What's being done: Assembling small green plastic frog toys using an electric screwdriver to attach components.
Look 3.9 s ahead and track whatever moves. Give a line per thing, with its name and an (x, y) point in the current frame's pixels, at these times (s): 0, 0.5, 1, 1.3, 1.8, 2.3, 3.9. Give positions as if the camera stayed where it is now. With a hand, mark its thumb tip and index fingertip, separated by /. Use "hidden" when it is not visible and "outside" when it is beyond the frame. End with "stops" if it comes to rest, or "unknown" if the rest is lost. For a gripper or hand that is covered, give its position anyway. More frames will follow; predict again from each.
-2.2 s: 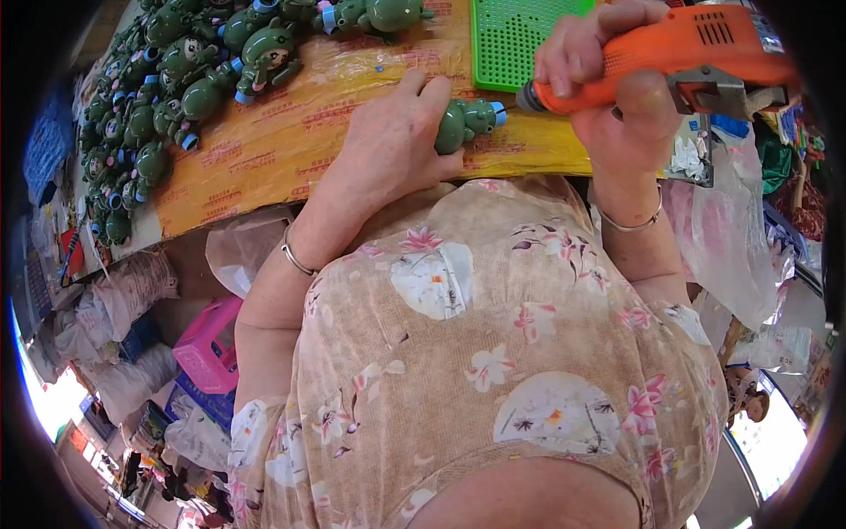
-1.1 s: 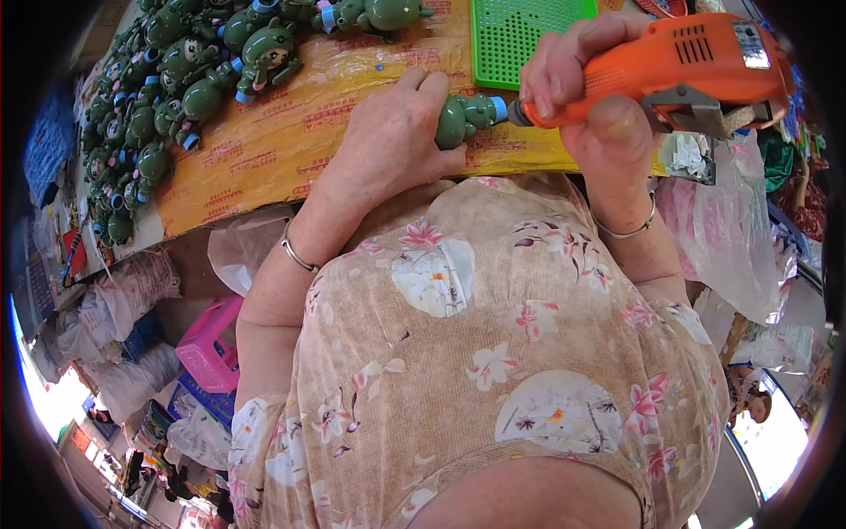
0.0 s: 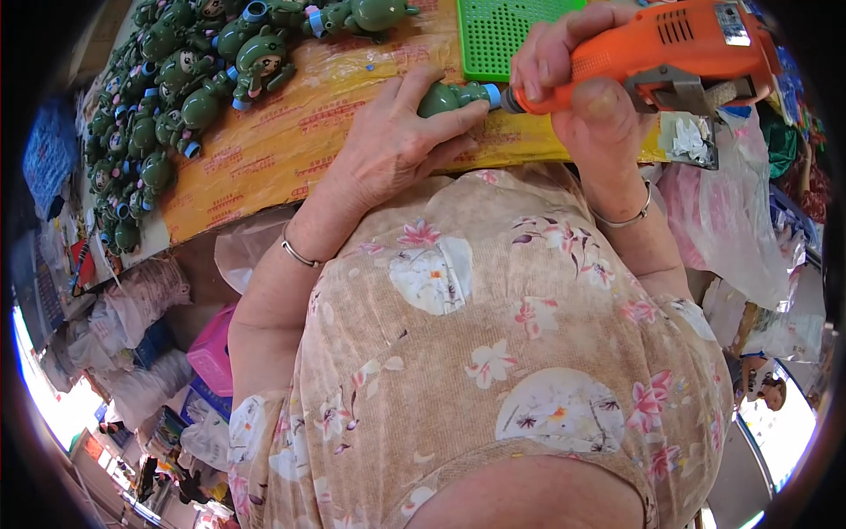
orange electric screwdriver: (648, 56) (665, 66) (654, 57) (646, 56) (644, 55) (632, 40) (695, 49)
green frog toy with blue cap: (260, 65) (260, 65) (260, 65) (260, 65) (260, 65) (260, 65) (280, 60)
left hand: (464, 143)/(484, 111) (464, 148)/(487, 110) (459, 133)/(469, 85) (456, 132)/(463, 87) (459, 131)/(464, 88) (447, 135)/(454, 78) (287, 64)/(272, 52)
right hand: (564, 85)/(574, 10) (604, 107)/(600, 13) (578, 97)/(583, 7) (572, 122)/(572, 8) (518, 79)/(549, 27) (520, 75)/(538, 1) (651, 41)/(649, 11)

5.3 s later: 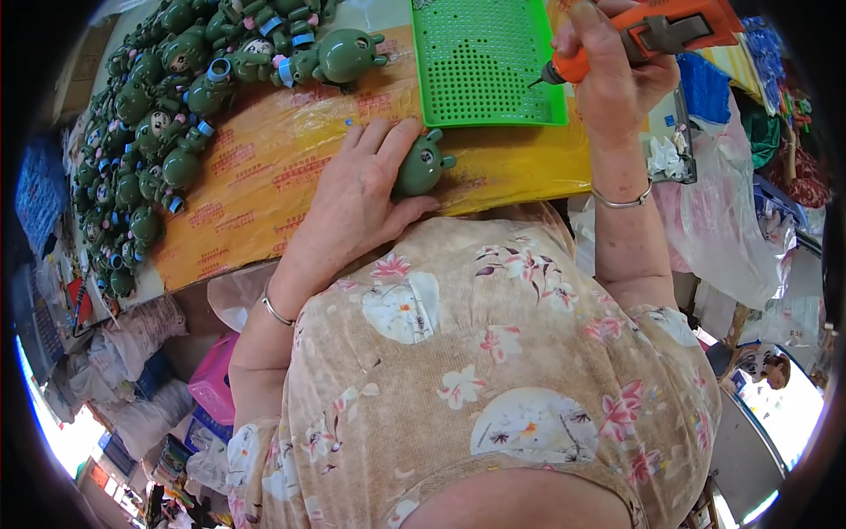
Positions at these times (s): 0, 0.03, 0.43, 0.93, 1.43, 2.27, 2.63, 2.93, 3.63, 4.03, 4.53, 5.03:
orange electric screwdriver: (637, 36) (635, 35) (641, 38) (643, 39) (646, 42) (657, 47) (652, 88) (638, 109) (637, 110) (629, 102) (599, 100) (580, 59)
green frog toy with blue cap: (407, 167) (406, 167) (403, 167) (404, 166) (404, 165) (397, 161) hidden hidden hidden (429, 165) (429, 165) (413, 168)
right hand: (605, 28)/(622, 15) (600, 24)/(619, 13) (604, 14)/(616, 8) (595, 14)/(612, 8) (649, 45)/(650, 26) (647, 17)/outside (776, 144)/outside (763, 185)/outside (770, 204)/outside (735, 145)/outside (682, 81)/outside (470, 34)/outside

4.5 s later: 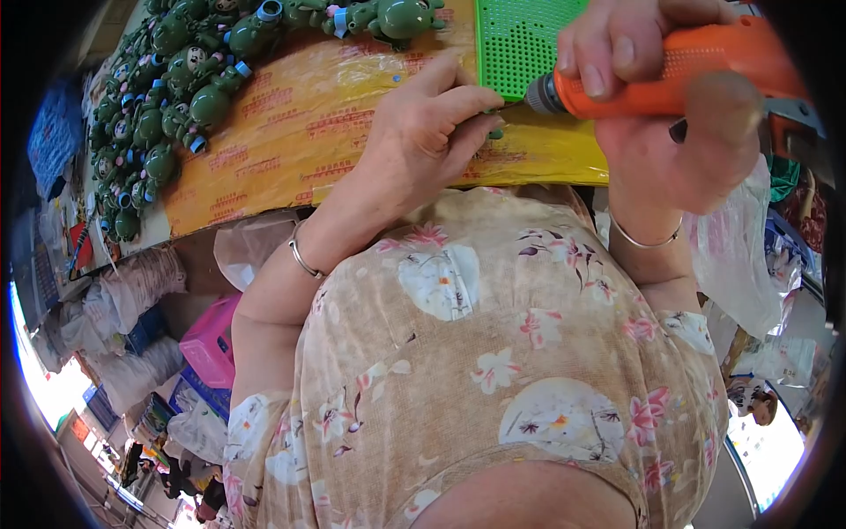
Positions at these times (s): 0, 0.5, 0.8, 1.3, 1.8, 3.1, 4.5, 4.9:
orange electric screwdriver: (681, 73) (648, 48) (637, 45) (642, 51) (671, 57) (666, 61) (622, 47) (634, 50)
green frog toy with blue cap: (476, 130) (460, 131) (460, 131) (465, 132) (458, 132) (458, 132) (457, 131) (453, 127)
left hand: (491, 123)/(493, 106) (464, 122)/(465, 108) (469, 127)/(468, 116) (468, 126)/(470, 117) (450, 105)/(460, 98) (479, 132)/(482, 123) (474, 156)/(464, 105) (470, 156)/(459, 101)
right hand: (759, 54)/outside (562, 1)/outside (533, 21)/outside (581, 104)/(605, 14) (785, 156)/outside (798, 127)/outside (470, 67)/(517, 20) (498, 86)/(550, 3)

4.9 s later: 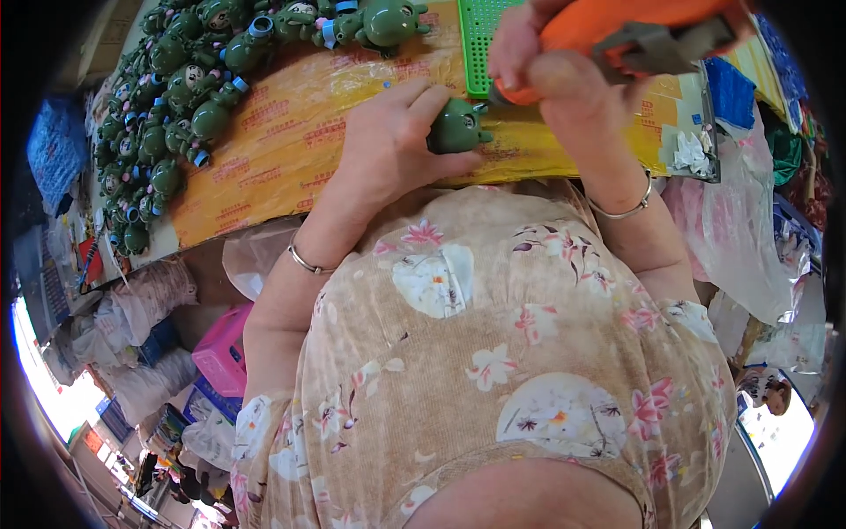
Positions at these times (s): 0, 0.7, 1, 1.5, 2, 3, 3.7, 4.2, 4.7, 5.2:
orange electric screwdriver: (615, 37) (670, 52) (646, 52) (644, 69) (657, 68) (628, 35) (649, 58) (638, 57) (620, 64) (666, 27)
green frog toy with blue cap: (447, 128) (453, 129) (453, 129) (453, 129) (453, 129) (453, 129) (456, 126) (456, 129) (456, 131) (401, 103)
left hand: (467, 156)/(452, 102) (440, 117)/(459, 66) (467, 145)/(455, 51) (473, 151)/(466, 76) (409, 81)/(437, 97) (422, 92)/(462, 107) (473, 159)/(477, 92) (475, 153)/(481, 94) (471, 153)/(479, 97) (412, 90)/(379, 48)
right hand: (482, 84)/outside (741, 37)/outside (738, 30)/outside unknown

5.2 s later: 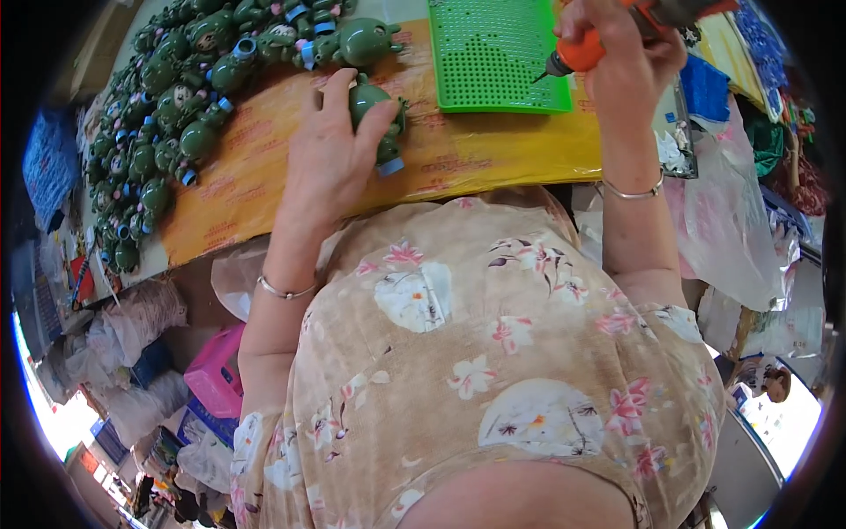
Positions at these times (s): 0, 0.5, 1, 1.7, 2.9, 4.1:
orange electric screwdriver: (628, 24) (633, 28) (626, 29) (618, 34) (626, 23) (655, 60)
green frog toy with blue cap: (377, 119) (399, 130) (412, 134) (424, 136) (425, 138) (433, 138)
left hand: (387, 106)/(356, 67) (391, 143)/(378, 85) (428, 161)/(406, 116) (437, 155)/(417, 118) (438, 160)/(410, 123) (441, 162)/(414, 126)
right hand: outside (642, 28)/(637, 12) (584, 5)/outside (498, 27)/outside outside (692, 93)/(639, 12)

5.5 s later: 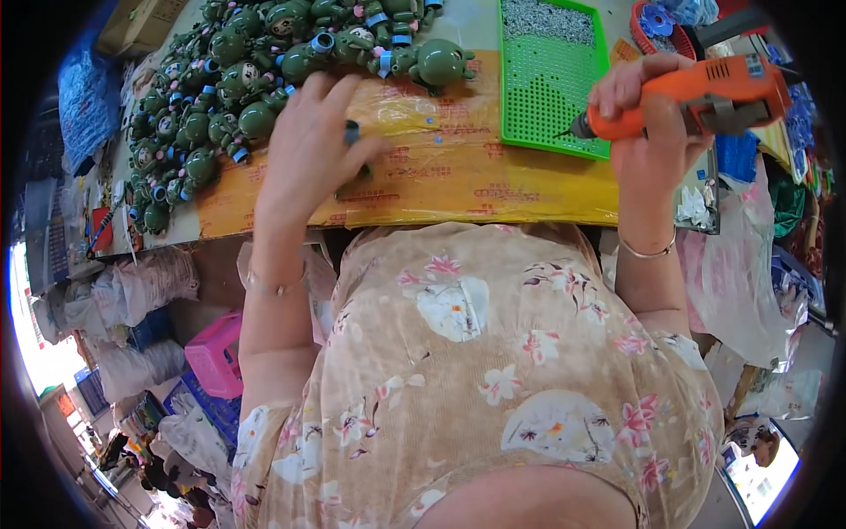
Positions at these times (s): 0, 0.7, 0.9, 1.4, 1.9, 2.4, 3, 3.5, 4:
orange electric screwdriver: (687, 101) (674, 86) (672, 87) (697, 117) (646, 99) (642, 99) (668, 93) stops
green frog toy with blue cap: (350, 159) (340, 144) stops
green frog toy with blue cap: (428, 63) (448, 136) (449, 149) (491, 170) stops
left hand: (378, 136)/(363, 86) (451, 152)/(439, 101) (457, 179)/(454, 122) (492, 190)/(478, 153) (495, 188)/(478, 155) (496, 192)/(482, 154) (488, 193)/(485, 140) stops
right hand: (631, 99)/(651, 55) (656, 72)/(665, 64) (632, 62)/(646, 58) (724, 123)/(704, 69) (584, 161)/(642, 98) (540, 93)/(588, 64) (639, 65)/(651, 60) (629, 61)/(643, 62) (630, 64)/(648, 65)

